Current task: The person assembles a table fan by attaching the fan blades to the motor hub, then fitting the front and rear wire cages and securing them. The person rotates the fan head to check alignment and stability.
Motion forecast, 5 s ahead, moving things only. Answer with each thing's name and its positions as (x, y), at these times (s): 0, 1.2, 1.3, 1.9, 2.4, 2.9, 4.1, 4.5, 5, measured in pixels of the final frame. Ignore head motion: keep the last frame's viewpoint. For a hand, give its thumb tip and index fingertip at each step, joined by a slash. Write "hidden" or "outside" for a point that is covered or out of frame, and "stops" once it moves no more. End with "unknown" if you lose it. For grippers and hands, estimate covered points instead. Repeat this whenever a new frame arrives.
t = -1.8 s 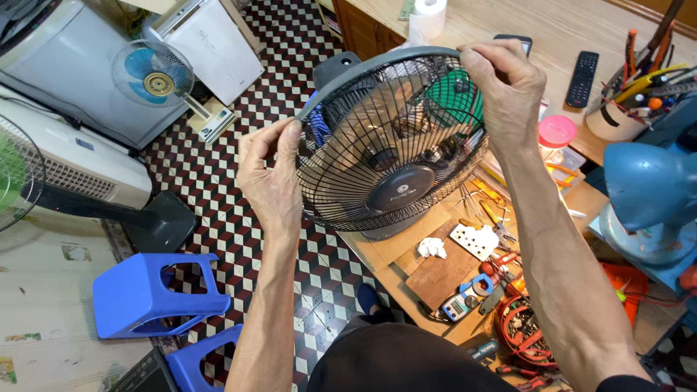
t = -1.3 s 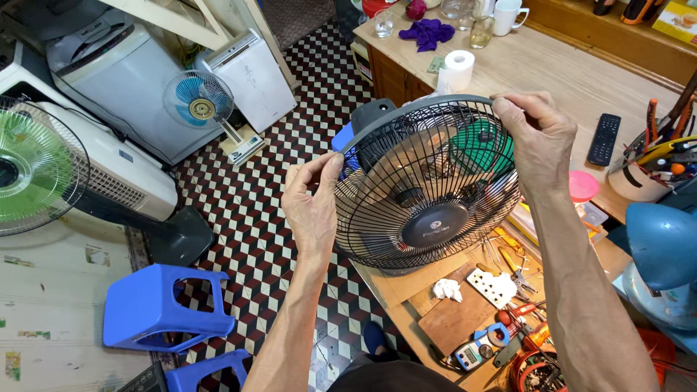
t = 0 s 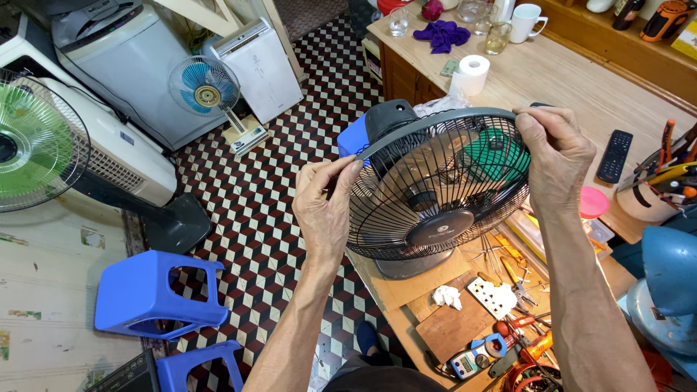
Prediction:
dark grey table fan with black wire cage: (433, 188) (429, 182) (427, 179) (435, 170) (437, 174) (443, 172) (453, 166) (430, 170) (409, 176)
left hand: (358, 171)/(355, 161) (344, 182)/(339, 158) (339, 184)/(337, 160) (327, 189)/(329, 162) (333, 202)/(335, 181) (337, 205)/(333, 186) (344, 205)/(338, 205) (365, 196)/(358, 186) (348, 190)/(343, 179)
right hand: (521, 122)/(519, 116) (531, 127)/(525, 120) (531, 126)/(526, 117) (547, 129)/(519, 120) (559, 139)/(527, 131) (563, 139)/(534, 130) (578, 148)/(551, 134) (546, 150)/(535, 144) (540, 150)/(527, 145)

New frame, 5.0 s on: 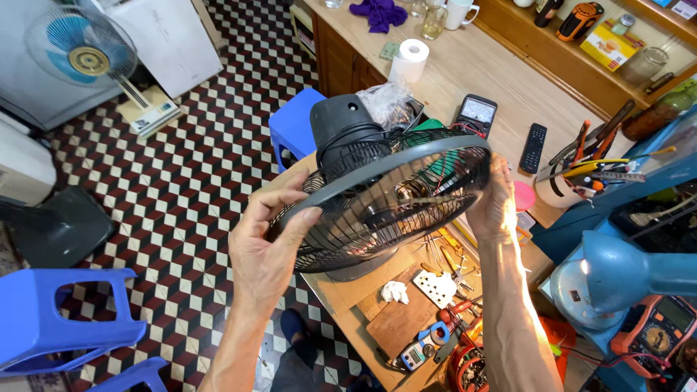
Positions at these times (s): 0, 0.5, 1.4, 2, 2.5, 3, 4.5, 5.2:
dark grey table fan with black wire cage: (376, 191) (376, 190) (409, 179) (421, 176) (425, 187) (419, 192) (416, 197) (407, 190)
left hand: (314, 217)/(306, 201) (311, 227)/(294, 205) (355, 215)/(339, 197) (358, 220)/(340, 197) (300, 243)/(286, 234) (301, 262)/(286, 221) (303, 232)/(312, 204) (300, 240)/(311, 193)
right hand: (499, 162)/(486, 156) (512, 178)/(496, 164) (449, 192)/(434, 183) (431, 201)/(416, 193) (440, 199)/(424, 188) (443, 208)/(427, 195) (379, 232)/(371, 217) (521, 210)/(531, 192)

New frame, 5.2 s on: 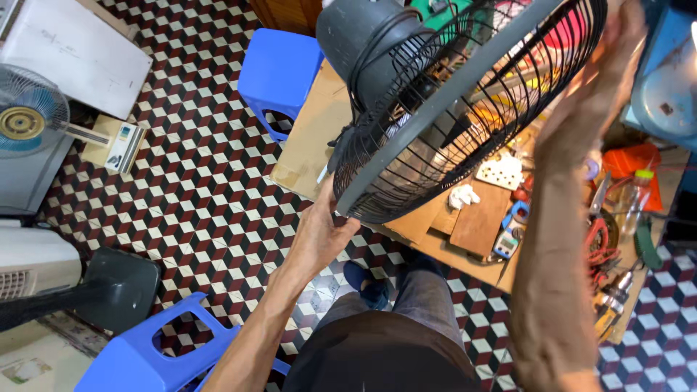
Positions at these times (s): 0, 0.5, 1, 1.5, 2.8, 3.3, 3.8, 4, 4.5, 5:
dark grey table fan with black wire cage: (452, 103) (471, 92) (463, 108) (441, 106) (438, 80) (466, 69) (494, 92) (501, 118) (454, 120) (437, 115)
left hand: (358, 217)/(343, 163) (375, 209)/(366, 206) (372, 231)/(366, 193) (429, 178)/(364, 70) (440, 101)/(391, 34) (473, 82)/(423, 21) (326, 129)/(339, 123) (366, 154)/(377, 155) (392, 151)/(403, 162) (401, 150)/(414, 160)
right hand: (621, 55)/(618, 24) outside outside (512, 53)/(475, 57) (444, 96)/(420, 100) (440, 118)/(418, 119) (446, 156)/(427, 151) (443, 170)/(426, 163) (459, 223)/(471, 203) (376, 122)/(460, 158)

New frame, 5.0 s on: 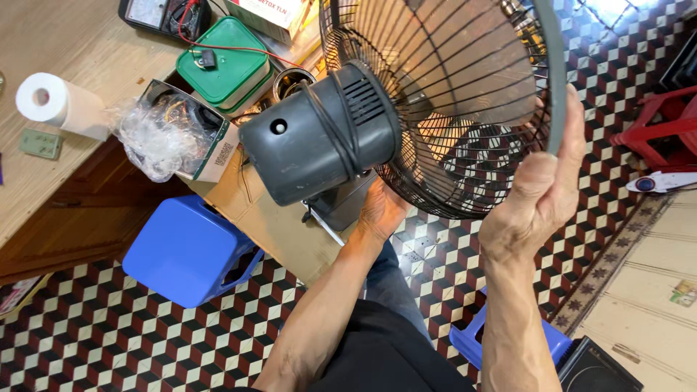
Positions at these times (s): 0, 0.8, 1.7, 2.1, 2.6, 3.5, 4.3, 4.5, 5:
dark grey table fan with black wire cage: (414, 114) (401, 102) (379, 96) (370, 84) (402, 59) (414, 52) (419, 64) (416, 63) (395, 104)
left hand: (388, 164)/(402, 155) (387, 174)/(400, 169) (388, 158)/(408, 146) (413, 132)/(431, 120) (472, 98)/(473, 75) (412, 71)/(432, 65) (410, 76)/(432, 76) (410, 77)/(432, 79) (385, 168)/(401, 167)
right hand: (548, 158)/(575, 94) (542, 141)/(566, 85) (495, 67)/outside (409, 61)/outside (427, 54)/outside outside outside outside (529, 101)/(562, 39)

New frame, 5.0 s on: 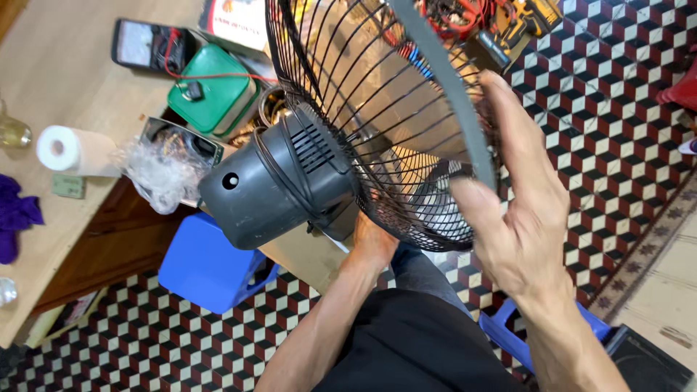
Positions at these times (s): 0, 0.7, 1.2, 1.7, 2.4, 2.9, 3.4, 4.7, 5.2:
dark grey table fan with black wire cage: (359, 142) (376, 154) (395, 141) (341, 139) (336, 145) (348, 130) (339, 140) (328, 139) (334, 132)
left hand: (376, 188)/(393, 183) (393, 217)/(406, 211) (404, 211)/(418, 209) (401, 222)/(414, 208) (399, 221)/(409, 210) (391, 216)/(402, 206) (387, 202)/(394, 191) (363, 153)/(376, 138) (360, 137)/(379, 125)
right hand: (463, 175)/(501, 86) (497, 242)/(538, 158) (452, 241)/(467, 222) (436, 235)/(455, 223) (428, 239)/(451, 230) (532, 235)/(550, 193) (409, 122)/outside (414, 92)/outside (416, 85)/outside

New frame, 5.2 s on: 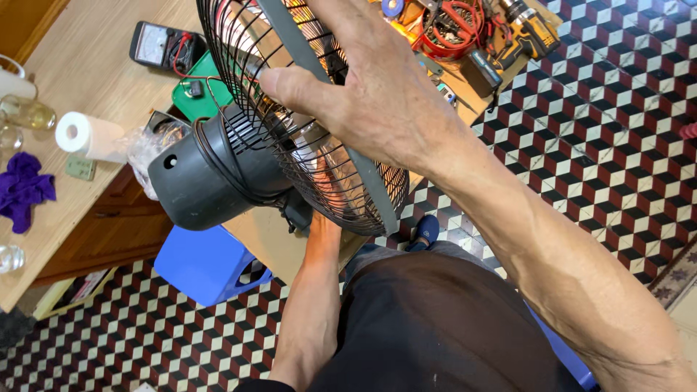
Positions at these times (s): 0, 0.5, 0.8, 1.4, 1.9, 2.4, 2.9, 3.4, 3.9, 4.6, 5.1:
dark grey table fan with black wire cage: (278, 131) (283, 119) (278, 112) (277, 116) (279, 118) (284, 112) (278, 112) (274, 138) (286, 190) (305, 179) (308, 156)
left hand: (328, 142)/(346, 133) (321, 144)/(339, 140) (314, 123)/(335, 118) (312, 122)/(337, 116) (313, 121)/(341, 114) (313, 117)/(344, 109) (306, 125)/(334, 113) (305, 176)/(319, 160) (329, 236)/(335, 224) (359, 255)/(355, 248) (328, 192)/(292, 242)
right hand: (273, 86)/outside (280, 75)/outside (283, 72)/outside (253, 62)/outside (250, 52)/outside (247, 48)/outside (484, 11)/outside (436, 86)/(419, 109) (323, 113)/(319, 128) (302, 92)/(298, 106) (332, 77)/(241, 32)

